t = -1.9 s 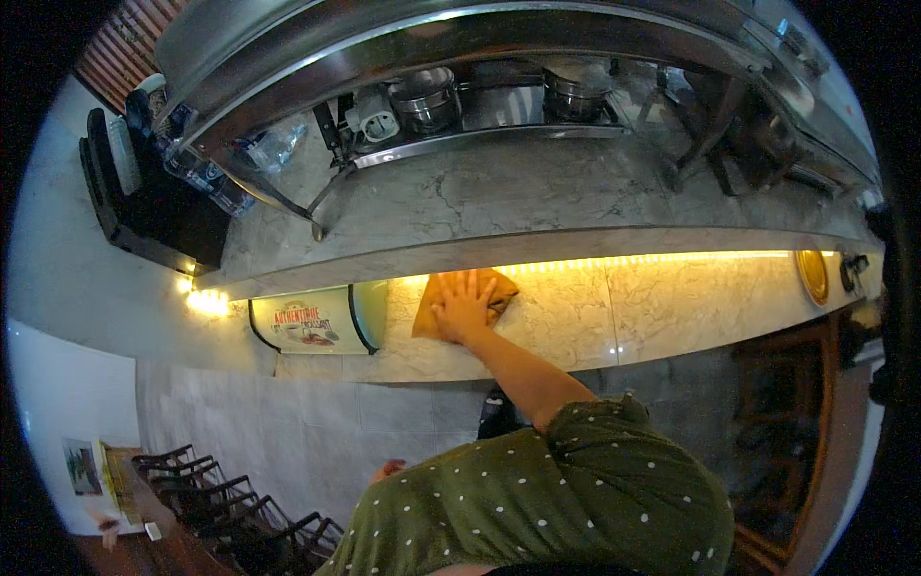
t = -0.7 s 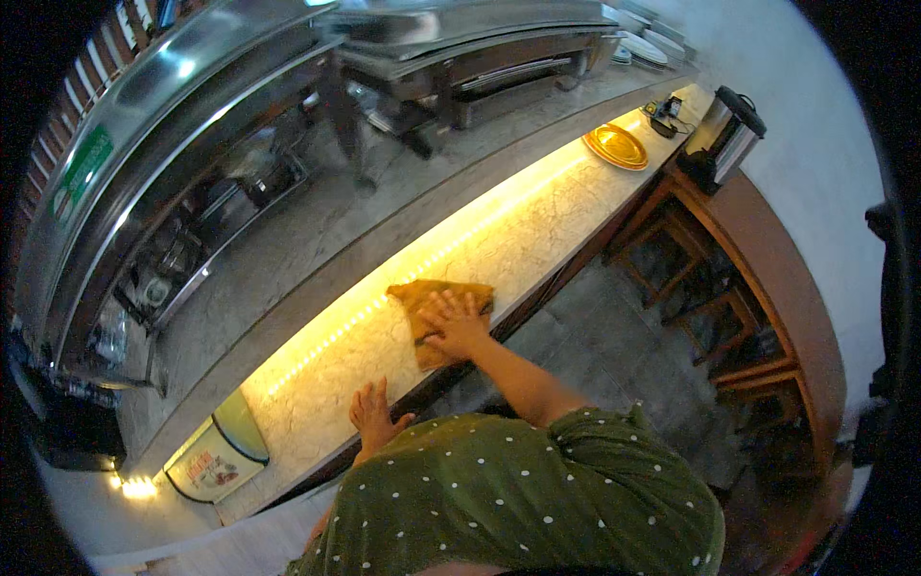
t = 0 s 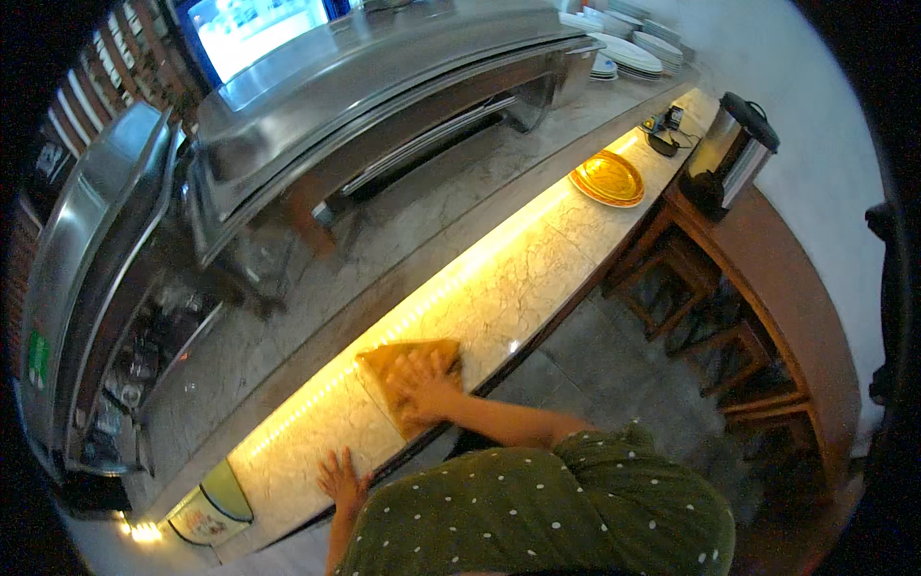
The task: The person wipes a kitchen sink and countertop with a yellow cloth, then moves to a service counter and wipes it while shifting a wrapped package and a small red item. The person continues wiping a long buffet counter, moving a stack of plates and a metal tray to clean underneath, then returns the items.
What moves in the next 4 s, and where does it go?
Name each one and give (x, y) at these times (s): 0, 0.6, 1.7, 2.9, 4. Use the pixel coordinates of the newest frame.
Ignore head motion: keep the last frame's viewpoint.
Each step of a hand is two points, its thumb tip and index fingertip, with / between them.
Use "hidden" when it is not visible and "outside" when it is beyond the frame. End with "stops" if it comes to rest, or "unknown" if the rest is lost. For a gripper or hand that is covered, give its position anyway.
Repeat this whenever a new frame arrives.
yellow-orange cloth: (412, 380) (536, 230) (572, 216) (592, 202) (592, 202)
stack of orange patterned plates: (607, 177) (607, 177) (607, 177) (603, 188) (556, 227)
left hand: (371, 478)/(342, 453) (339, 464)/(329, 449) (578, 249)/(555, 227) (566, 219)/(557, 218) (519, 276)/(515, 279)
right hand: (407, 414)/(394, 375) (500, 253)/(511, 234) (631, 225)/(620, 235) (615, 173)/(605, 173) (570, 206)/(558, 202)

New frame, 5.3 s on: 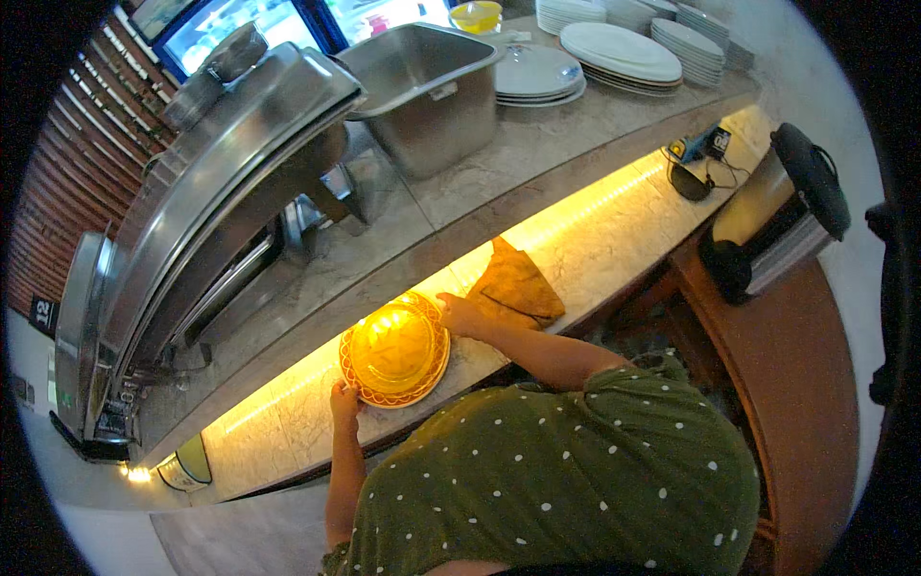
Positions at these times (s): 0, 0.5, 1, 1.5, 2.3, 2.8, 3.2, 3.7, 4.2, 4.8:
yellow-orange cloth: (514, 289) (533, 260) (638, 194) (581, 217) (660, 186) (661, 216) (613, 250) (542, 286) (489, 346) (340, 420)
left hand: (355, 385)/(351, 379) (348, 393)/(334, 395) (501, 367)/(484, 355) (516, 366)/(493, 330) (525, 362)/(493, 327) (521, 358)/(502, 328) (513, 347)/(509, 336) (567, 339)/(547, 291) (493, 370)/(492, 350) (337, 410)/(332, 401)
right hand: (435, 317)/(436, 298) (518, 284)/(511, 257) (618, 213)/(624, 192) (556, 249)/(546, 232) (627, 207)/(645, 185) (631, 231)/(647, 212) (582, 288)/(597, 259) (552, 277)/(554, 269) (501, 338)/(494, 338) (451, 324)/(451, 304)

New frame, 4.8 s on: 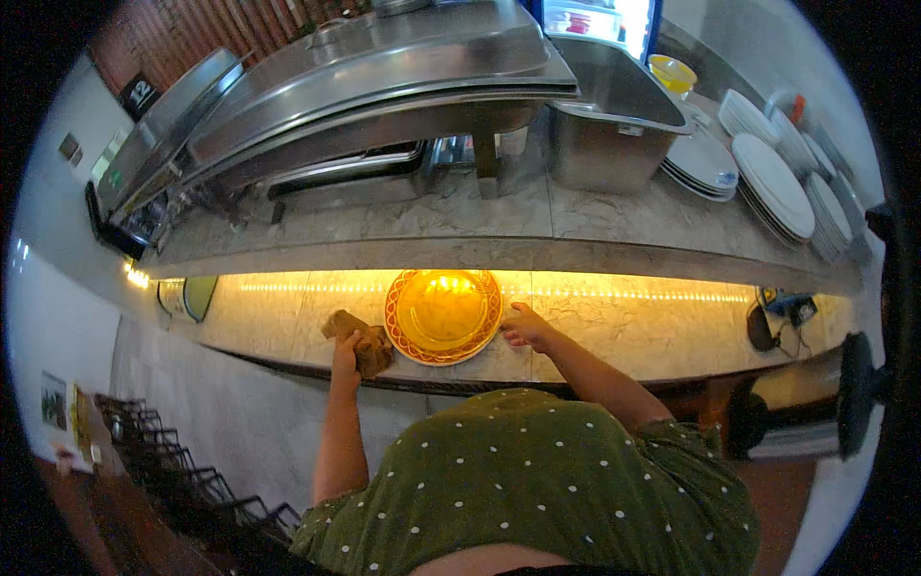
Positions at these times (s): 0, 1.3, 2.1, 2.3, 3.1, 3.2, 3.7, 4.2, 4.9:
yellow-orange cloth: (360, 343) (497, 314) (580, 329) (580, 322) (543, 298) (519, 299) (388, 298) (358, 329) (444, 292)
stack of orange patterned plates: (443, 314) (579, 323) (656, 322) (657, 324) (664, 321) (667, 321) (676, 316) stops
left hand: (358, 334)/(359, 324) (517, 323)/(519, 314) (591, 328)/(586, 315) (591, 340)/(588, 313) (574, 308)/(562, 284) (553, 300)/(537, 280) (415, 288)/(399, 275) (382, 343)/(366, 323) (472, 297)/(467, 282)
right hand: (499, 323)/(507, 308) (617, 330)/(623, 325) (688, 316)/(685, 309) (691, 311)/(687, 304) (700, 306)/(712, 295) (702, 305)/(718, 292) (590, 358)/(607, 331) (571, 369)/(619, 342) (572, 369)/(620, 340)

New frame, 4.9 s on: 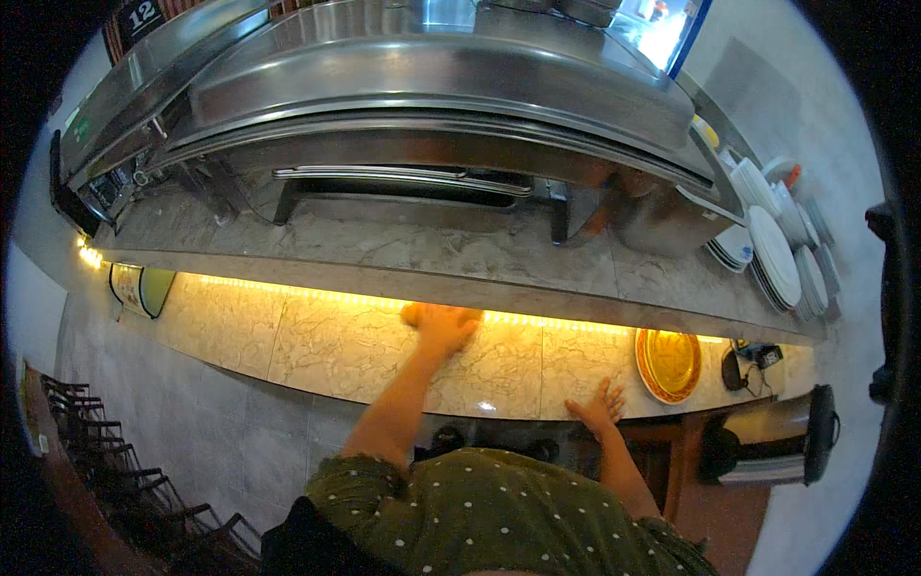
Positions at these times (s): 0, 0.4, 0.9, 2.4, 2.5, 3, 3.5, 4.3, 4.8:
yellow-orange cloth: (439, 317) (305, 327) (479, 378) (360, 319) (341, 322) (451, 370) (507, 371) (343, 344) (530, 369)
left hand: (473, 327)/(466, 310) (332, 338)/(313, 319) (491, 417)/(491, 386) (393, 326)/(375, 297) (372, 333)/(350, 305) (452, 401)/(458, 378) (467, 353)/(463, 330) (369, 348)/(344, 322) (551, 401)/(550, 364)
right hand: (564, 405)/(609, 379) (563, 405)/(607, 379) (567, 402)/(610, 375) (563, 403)/(606, 376) (563, 403)/(606, 376) (563, 402)/(605, 375) (560, 403)/(603, 376) (559, 402)/(602, 376) (556, 410)/(591, 379)

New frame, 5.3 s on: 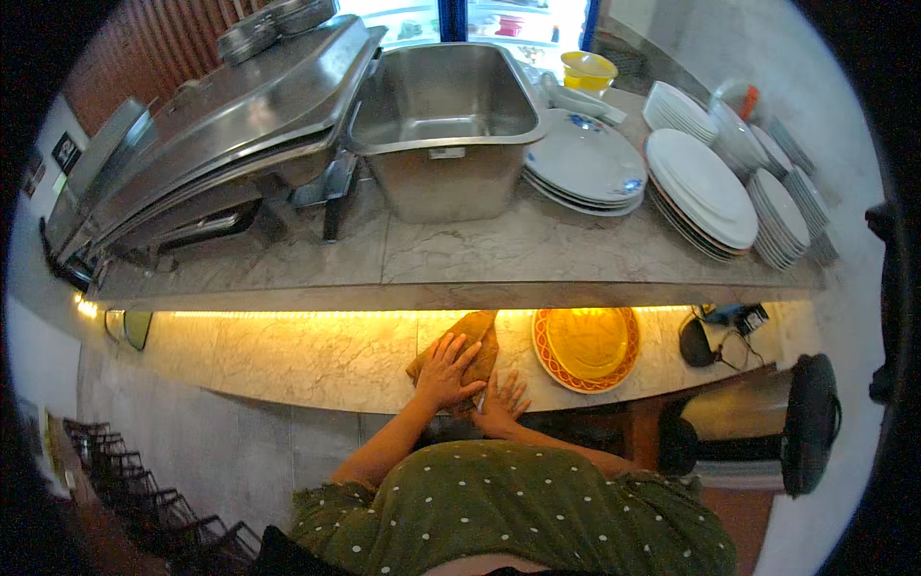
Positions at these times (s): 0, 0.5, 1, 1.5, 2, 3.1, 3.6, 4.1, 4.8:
yellow-orange cloth: (460, 354) (324, 349) (376, 357) (393, 367) (381, 364) (379, 364) (382, 365) (352, 362) (332, 361)
deep stainless steel pan: (446, 132) (446, 132) (446, 132) (446, 132) (449, 130) (500, 296) (604, 478) (527, 455) (485, 376)
left hand: (481, 384)/(477, 347) (348, 357)/(325, 329) (400, 381)/(385, 346) (414, 399)/(402, 367) (402, 394)/(389, 364) (402, 394)/(389, 364) (401, 394)/(390, 364) (367, 384)/(356, 356) (350, 379)/(335, 353)
right hand: (467, 412)/(493, 372) (469, 412)/(493, 369) (501, 377)/(501, 360) (518, 255)/(554, 204) (497, 162)/(527, 145) (614, 415)/(662, 400) (755, 522)/(769, 510) (637, 504)/(666, 476) (560, 429)/(575, 412)

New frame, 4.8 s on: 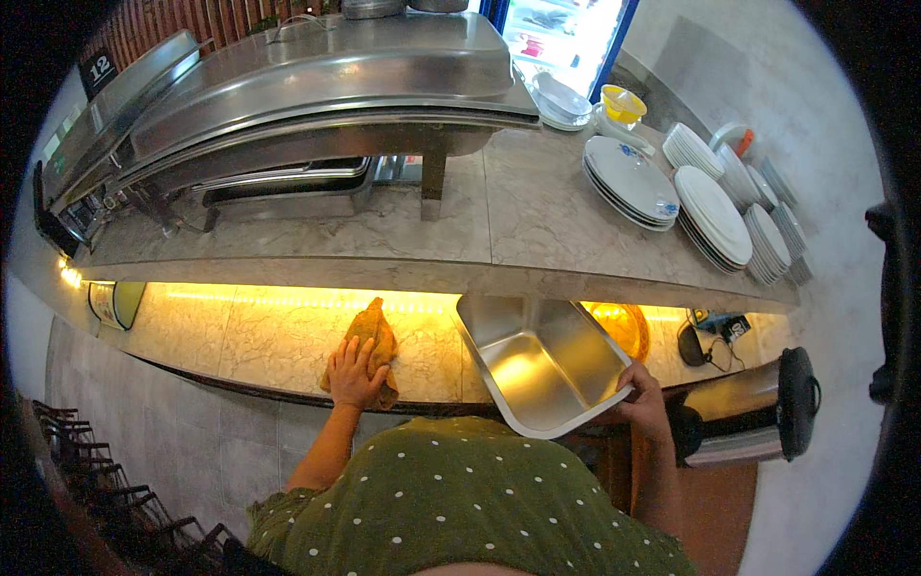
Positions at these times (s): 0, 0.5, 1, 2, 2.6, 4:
yellow-orange cloth: (364, 350) (365, 350) (366, 345) (519, 207) (497, 200) (498, 115)
deep stainless steel pan: (544, 360) (508, 352) (495, 351) stops
left hand: (385, 368)/(370, 341) (387, 368)/(368, 339) (362, 348)/(361, 340) (522, 243)/(511, 208) (361, 345)/(346, 336) (373, 347)/(351, 335)
right hand: (608, 405)/(620, 390) (551, 401)/(562, 389) (536, 407)/(543, 382) (510, 248)/(516, 215) (455, 201)/(472, 173) (457, 116)/(464, 100)

